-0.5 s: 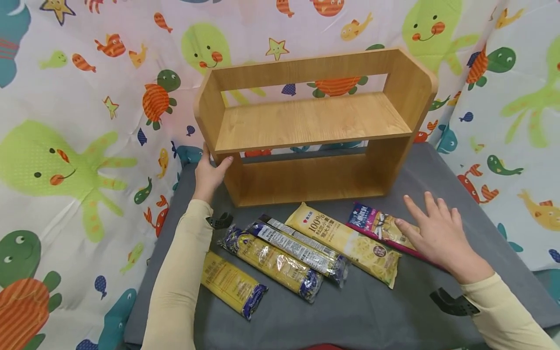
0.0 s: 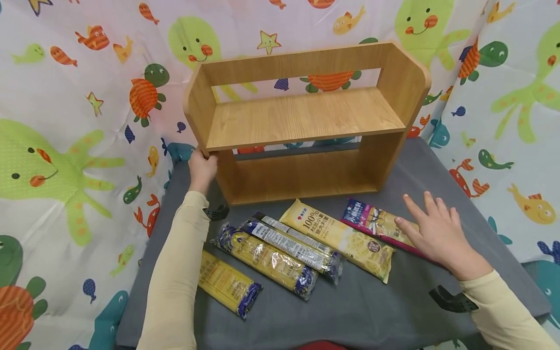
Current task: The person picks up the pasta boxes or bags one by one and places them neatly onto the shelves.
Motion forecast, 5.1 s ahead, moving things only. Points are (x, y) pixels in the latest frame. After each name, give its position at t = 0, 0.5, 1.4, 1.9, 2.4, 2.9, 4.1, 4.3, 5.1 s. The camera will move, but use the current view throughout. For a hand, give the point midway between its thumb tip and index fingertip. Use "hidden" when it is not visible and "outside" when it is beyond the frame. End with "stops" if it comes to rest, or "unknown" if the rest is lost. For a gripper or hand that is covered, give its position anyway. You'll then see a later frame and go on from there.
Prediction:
purple spaghetti bag: (388, 227) (388, 227) (395, 237) (401, 248) (411, 254) (413, 255) (257, 152) (249, 147) (226, 134)
right hand: (398, 207) (412, 208) (414, 239) (415, 247) (419, 260) (419, 255) (263, 148) (253, 140) (234, 130)

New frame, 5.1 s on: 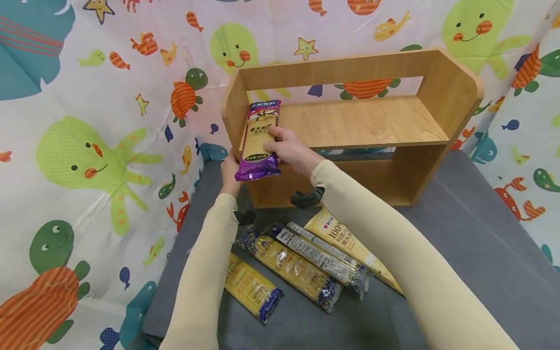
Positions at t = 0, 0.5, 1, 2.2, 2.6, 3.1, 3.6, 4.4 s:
pale yellow 100% pasta bag: (354, 247) (354, 247) (354, 247) (354, 247) (354, 247) (354, 247) (354, 247) (364, 261)
right hand: (268, 134) (266, 132) (277, 133) (466, 200) (457, 212) (433, 228) (402, 250) (387, 261)

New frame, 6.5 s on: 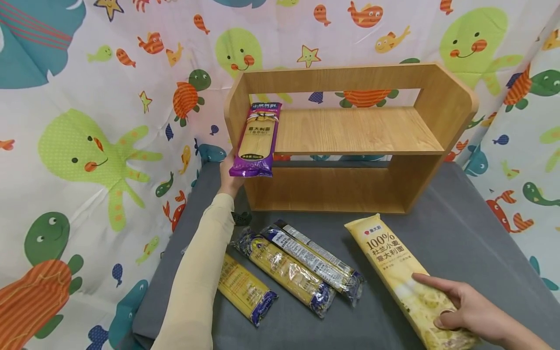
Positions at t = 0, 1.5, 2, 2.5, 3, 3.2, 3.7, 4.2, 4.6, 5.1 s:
pale yellow 100% pasta bag: (407, 283) (318, 146) (301, 140) stops
right hand: (421, 294) (321, 149) (306, 142) (305, 141) (304, 140) (303, 140) (323, 149) (399, 200) (388, 230) (354, 253)

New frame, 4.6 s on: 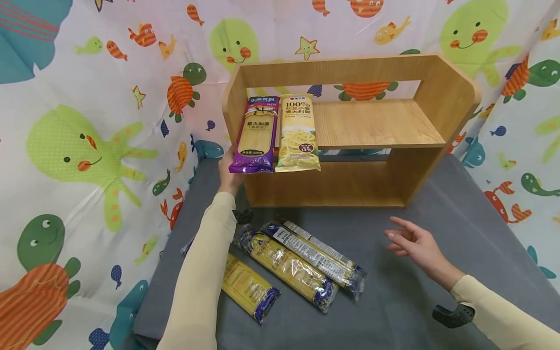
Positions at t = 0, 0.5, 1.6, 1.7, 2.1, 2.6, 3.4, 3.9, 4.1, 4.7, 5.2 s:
clear pasta bag with white labels: (316, 255) (316, 255) (316, 255) (317, 255) (316, 255) (318, 255) (343, 270) (388, 278) (407, 271) (439, 231) (404, 171)
right hand: (389, 225) (355, 248) (324, 254) (324, 254) (321, 255) (322, 255) (347, 269) (388, 276) (407, 268) (445, 230) (408, 167)

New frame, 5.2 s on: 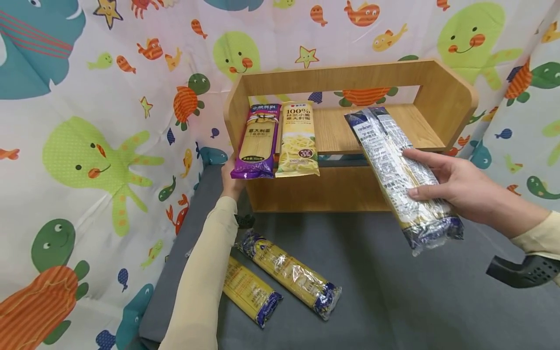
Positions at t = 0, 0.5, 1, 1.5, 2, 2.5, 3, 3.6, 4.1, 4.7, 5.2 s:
clear pasta bag with white labels: (400, 174) (366, 149) (351, 138) (338, 135) stops
right hand: (405, 170) (366, 139) (350, 130) (338, 128) (339, 127) (337, 130) (340, 130) (369, 142) (386, 173) (358, 230) (319, 250)

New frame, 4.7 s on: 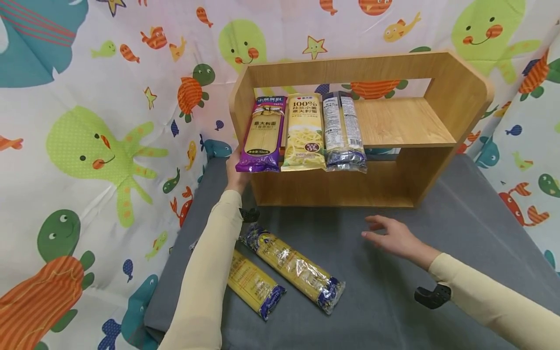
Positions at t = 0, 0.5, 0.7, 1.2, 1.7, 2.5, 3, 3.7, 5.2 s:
yellow spaghetti bag with blue ends: (294, 267) (294, 267) (294, 267) (293, 266) (293, 266) (290, 268) (295, 274) (326, 277) (469, 222)
right hand: (363, 226) (323, 246) (316, 248) (304, 260) (300, 262) (297, 271) (299, 277) (333, 280) (466, 227)

